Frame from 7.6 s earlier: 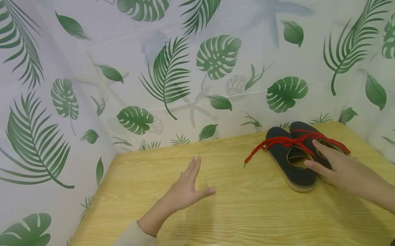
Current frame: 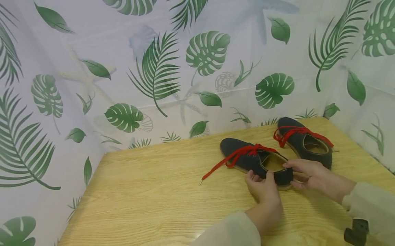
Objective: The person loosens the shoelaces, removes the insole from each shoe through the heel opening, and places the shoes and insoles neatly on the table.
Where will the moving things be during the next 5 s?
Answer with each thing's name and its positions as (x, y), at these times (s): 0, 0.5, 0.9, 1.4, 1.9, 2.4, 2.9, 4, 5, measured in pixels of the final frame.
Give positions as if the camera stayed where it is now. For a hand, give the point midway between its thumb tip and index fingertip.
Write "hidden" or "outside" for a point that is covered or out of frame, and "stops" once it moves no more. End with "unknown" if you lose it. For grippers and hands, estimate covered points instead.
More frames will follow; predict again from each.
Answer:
navy shoe with tan sole: (256, 161) (252, 166) (252, 168) (253, 169) (249, 173) (246, 176) (239, 178) (230, 184) (228, 190)
red shoelace: (246, 151) (243, 156) (242, 157) (243, 155) (241, 161) (237, 164) (231, 167) (221, 175) (223, 179)
left hand: (263, 166) (262, 169) (255, 171) (239, 154) (231, 151) (232, 161) unknown

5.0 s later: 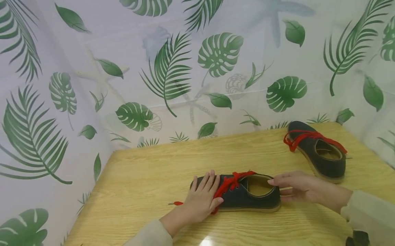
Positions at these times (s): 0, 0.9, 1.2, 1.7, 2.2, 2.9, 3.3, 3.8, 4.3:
left hand: (225, 181) (222, 181) (223, 177) (226, 183) (221, 179) (224, 171) (213, 158) (202, 157) (187, 156)

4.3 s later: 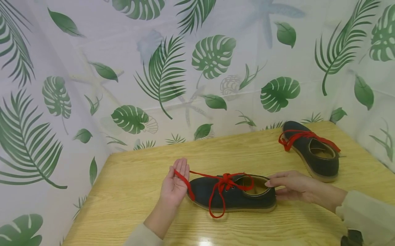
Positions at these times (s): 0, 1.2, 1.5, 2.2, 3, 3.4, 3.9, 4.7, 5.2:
red shoelace: (220, 180) (217, 180) (215, 179) (209, 181) (197, 182) (198, 187) stops
left hand: (183, 158) (163, 160) (157, 161) (142, 166) (123, 171) (135, 173) (145, 185) (142, 170) (167, 164)

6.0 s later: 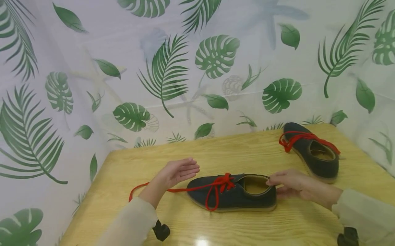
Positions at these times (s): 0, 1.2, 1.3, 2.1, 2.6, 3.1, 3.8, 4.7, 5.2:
red shoelace: (197, 188) (205, 186) (205, 186) (210, 186) (210, 184) (205, 182) (189, 182) (182, 186) (182, 184)
left hand: (201, 158) (232, 166) (234, 166) (233, 152) (219, 147) (188, 146) (159, 151) (154, 166) (162, 176)

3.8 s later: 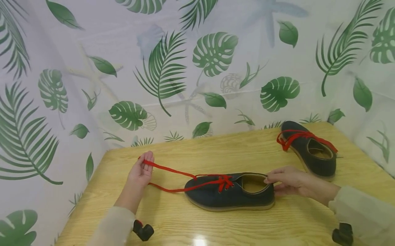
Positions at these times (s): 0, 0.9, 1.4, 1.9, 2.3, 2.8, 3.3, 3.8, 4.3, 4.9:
red shoelace: (187, 182) (180, 186) (180, 183) (180, 183) (180, 183) (180, 183) (180, 183) (180, 183) (184, 183) (186, 182)
left hand: (156, 150) (151, 166) (160, 176) (179, 180) (192, 184) (205, 184) (218, 183) (230, 178) (235, 178) (236, 181)

